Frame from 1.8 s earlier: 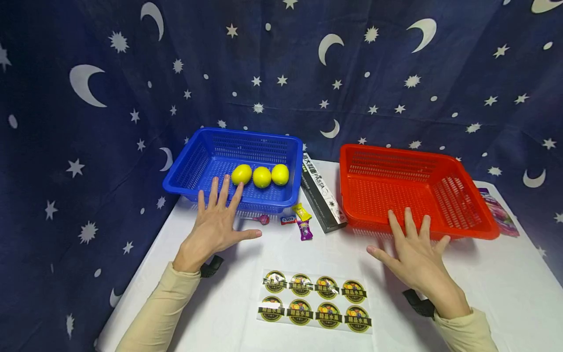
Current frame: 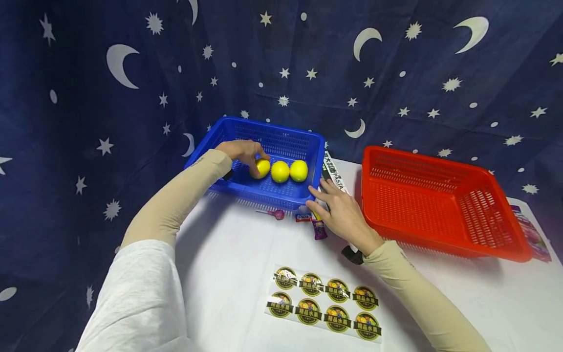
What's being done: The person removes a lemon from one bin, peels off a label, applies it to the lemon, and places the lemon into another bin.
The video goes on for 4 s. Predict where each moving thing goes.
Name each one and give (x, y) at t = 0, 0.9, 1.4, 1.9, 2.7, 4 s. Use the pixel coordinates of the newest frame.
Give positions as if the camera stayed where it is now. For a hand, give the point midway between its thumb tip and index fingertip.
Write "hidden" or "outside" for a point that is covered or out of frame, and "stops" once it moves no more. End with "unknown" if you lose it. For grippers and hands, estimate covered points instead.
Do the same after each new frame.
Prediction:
yellow lemon: (261, 168) (280, 161) (309, 238) (313, 242) (310, 248) (310, 248)
round black and gold label: (285, 278) (285, 278) (285, 278) (285, 278) (285, 278) (311, 240)
left hand: (266, 167) (287, 164) (316, 236) (322, 242) (299, 248) (312, 237)
right hand: (310, 196) (335, 221) (330, 244) (323, 244) (337, 261) (327, 248)

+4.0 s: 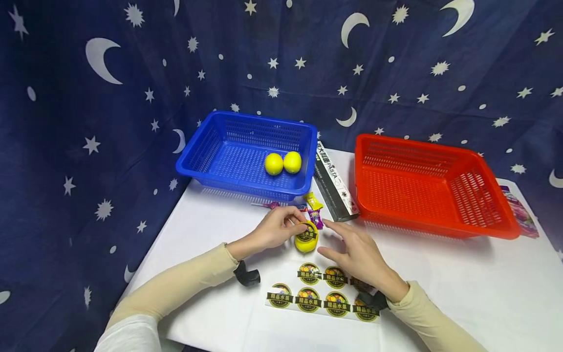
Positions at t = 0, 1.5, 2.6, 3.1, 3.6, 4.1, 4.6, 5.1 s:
yellow lemon: (306, 241) (308, 242) (349, 221) (384, 177) (374, 185) stops
round black and gold label: (306, 232) (311, 232) (351, 217) (385, 171) (374, 179) stops
left hand: (307, 228) (309, 233) (324, 219) (366, 202) (368, 202) (360, 193) (299, 154) (279, 157)
right hand: (323, 238) (314, 235) (345, 221) (381, 178) (374, 186) (372, 181) (335, 174) (301, 190)

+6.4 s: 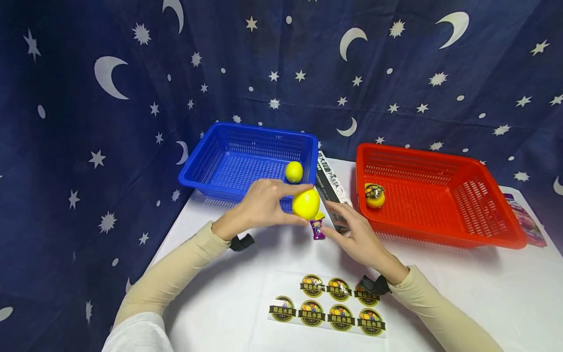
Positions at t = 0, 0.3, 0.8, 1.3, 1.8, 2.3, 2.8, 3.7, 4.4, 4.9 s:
yellow lemon: (306, 203) (309, 235) (310, 251) (315, 252) (319, 253) (319, 253) (321, 250) (315, 251) stops
round black and gold label: (312, 286) (312, 286) (312, 286) (312, 286) (312, 286) (316, 292) (312, 261) (316, 246) stops
left hand: (310, 206) (315, 239) (319, 254) (309, 248) (312, 295) (313, 289) (312, 259) (318, 241) (316, 244) (314, 247)
right hand: (324, 217) (325, 238) (316, 249) (330, 255) (344, 289) (343, 291) (327, 252) (316, 250) stops

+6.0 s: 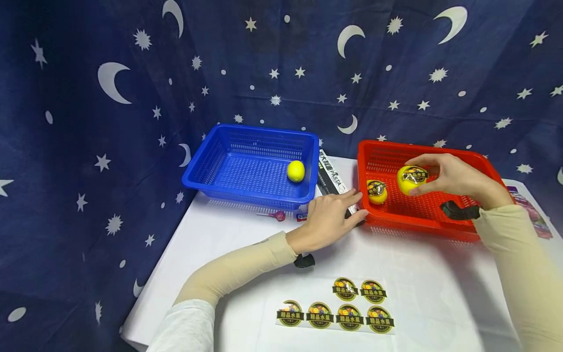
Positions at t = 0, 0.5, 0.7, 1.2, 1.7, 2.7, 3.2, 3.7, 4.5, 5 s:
yellow lemon: (411, 180) (401, 196) (401, 197) (408, 197) stops
yellow lemon: (296, 171) (296, 171) (296, 171) (296, 171) (296, 171) (301, 166) (309, 163) (327, 237) (331, 248) (371, 247)
round black and gold label: (414, 176) (403, 191) (402, 191) (412, 191) stops
left hand: (368, 205) (373, 207) (373, 208) (360, 199) (300, 156) (304, 166) (311, 168) (327, 240) (328, 248) (350, 281)
right hand: (409, 184) (402, 197) (402, 198) (406, 177) (325, 192) (312, 202) (333, 216) (338, 241) (342, 250) (372, 293)

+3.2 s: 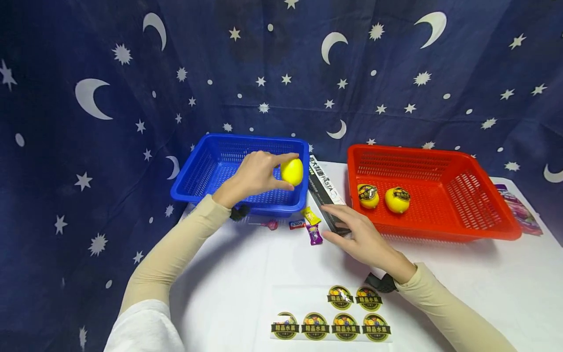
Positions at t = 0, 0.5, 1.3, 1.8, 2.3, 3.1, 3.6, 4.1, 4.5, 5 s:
yellow lemon: (293, 172) (312, 246) (314, 256) (342, 257) stops
left hand: (299, 175) (317, 247) (319, 256) (341, 289) (343, 304) (346, 305) (346, 305) (347, 299) stops
right hand: (322, 223) (329, 249) (333, 257) (364, 300) (366, 302) stops

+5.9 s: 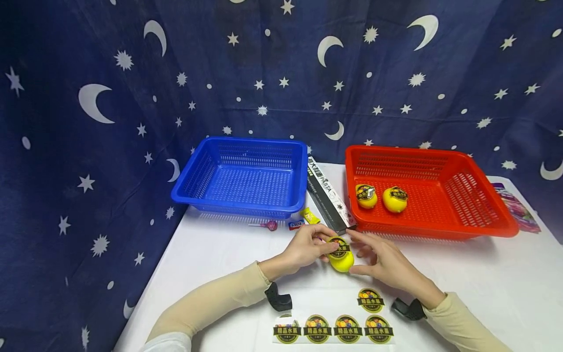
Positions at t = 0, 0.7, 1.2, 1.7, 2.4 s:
yellow lemon: (341, 257) (338, 257) (340, 259) (341, 259) (364, 257)
round black and gold label: (338, 248) (339, 251) (339, 250) (341, 252) (365, 255)

